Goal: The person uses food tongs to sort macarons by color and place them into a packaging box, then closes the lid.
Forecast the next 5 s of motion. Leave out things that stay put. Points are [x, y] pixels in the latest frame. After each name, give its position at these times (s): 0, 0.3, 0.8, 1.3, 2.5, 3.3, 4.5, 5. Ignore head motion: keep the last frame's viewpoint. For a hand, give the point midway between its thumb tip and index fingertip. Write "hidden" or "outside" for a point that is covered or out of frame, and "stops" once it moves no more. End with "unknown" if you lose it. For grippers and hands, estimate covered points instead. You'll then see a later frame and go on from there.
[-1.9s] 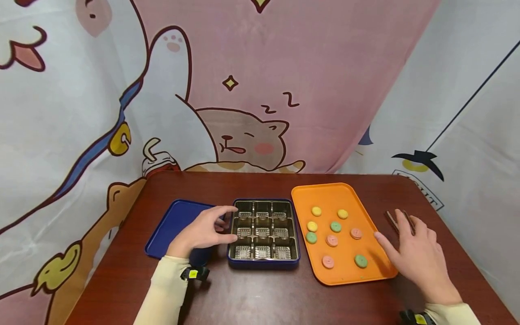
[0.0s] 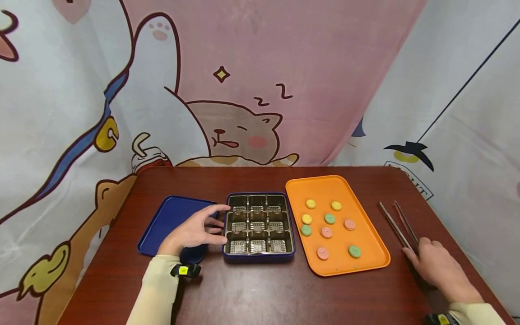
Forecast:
metal food tongs: [409, 239] [405, 239] [404, 237] [402, 235] [365, 241] [362, 244] [319, 236] [307, 235]
pink macaron: [349, 225] [349, 225] [349, 225] [349, 225] [349, 225] [348, 225] [317, 216] [294, 216]
right hand: [422, 255] [424, 255] [429, 252] [428, 252] [399, 258] [399, 263] [370, 251] [348, 248]

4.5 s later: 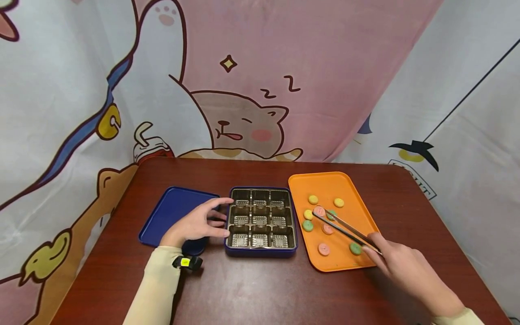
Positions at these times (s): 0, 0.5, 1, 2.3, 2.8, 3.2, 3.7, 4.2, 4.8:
metal food tongs: [352, 236] [330, 233] [302, 235] [274, 242] [279, 243] [294, 240] [313, 231] [337, 233] [353, 239]
pink macaron: [319, 212] [296, 212] [266, 220] [238, 240] stops
right hand: [372, 249] [350, 246] [322, 245] [299, 251] [302, 251] [314, 249] [333, 242] [359, 249] [375, 254]

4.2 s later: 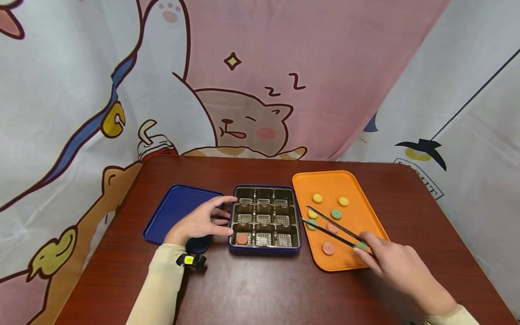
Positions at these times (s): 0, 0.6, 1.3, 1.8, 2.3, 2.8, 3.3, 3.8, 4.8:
metal food tongs: [341, 233] [358, 239] [366, 246] [365, 246] [364, 246] [363, 244] [356, 240] [340, 235] [292, 228]
pink macaron: [332, 227] [332, 227] [332, 227] [332, 228] [332, 227] [332, 226] [322, 219] [306, 215] [258, 215]
right hand: [364, 249] [380, 255] [388, 264] [386, 263] [385, 263] [385, 262] [377, 256] [361, 251] [315, 241]

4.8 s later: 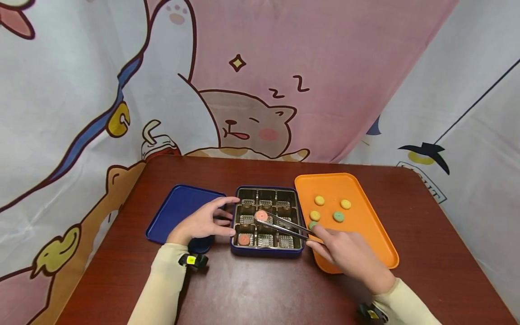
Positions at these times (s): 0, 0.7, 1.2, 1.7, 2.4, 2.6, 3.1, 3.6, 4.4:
metal food tongs: [294, 229] [282, 225] [281, 224] [281, 223] [297, 229] [305, 229] [325, 234] [346, 243] [361, 259]
pink macaron: [261, 216] [249, 213] [245, 219] stops
right hand: [317, 243] [305, 237] [304, 238] [304, 239] [321, 243] [329, 244] [351, 252] [370, 262] [387, 275]

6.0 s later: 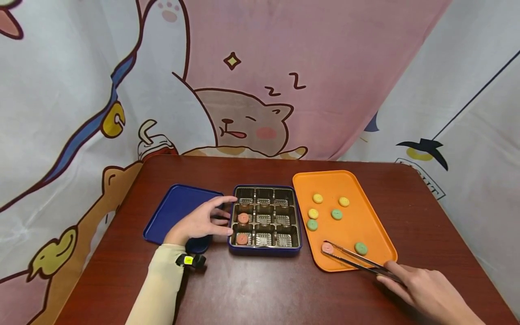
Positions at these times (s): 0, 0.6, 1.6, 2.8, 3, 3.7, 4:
metal food tongs: [362, 262] [362, 261] [357, 253] [328, 232] [321, 227] [296, 212] [287, 207]
pink macaron: [327, 247] [326, 245] [323, 234] [293, 213] [287, 209] [263, 200] [255, 195]
right hand: [391, 282] [388, 281] [381, 271] [350, 247] [342, 240] [318, 226] [310, 220]

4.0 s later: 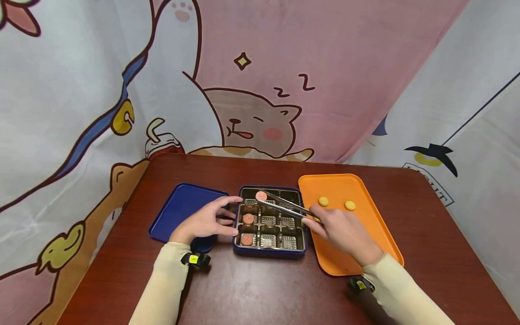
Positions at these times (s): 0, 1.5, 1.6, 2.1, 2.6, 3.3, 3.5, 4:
metal food tongs: [293, 209] [287, 205] [288, 205] [299, 209] [324, 215] [349, 233] [351, 237] [353, 241]
pink macaron: [261, 196] [251, 202] stops
right hand: [317, 222] [308, 217] [309, 218] [321, 224] [346, 230] [372, 251] [376, 255] [379, 262]

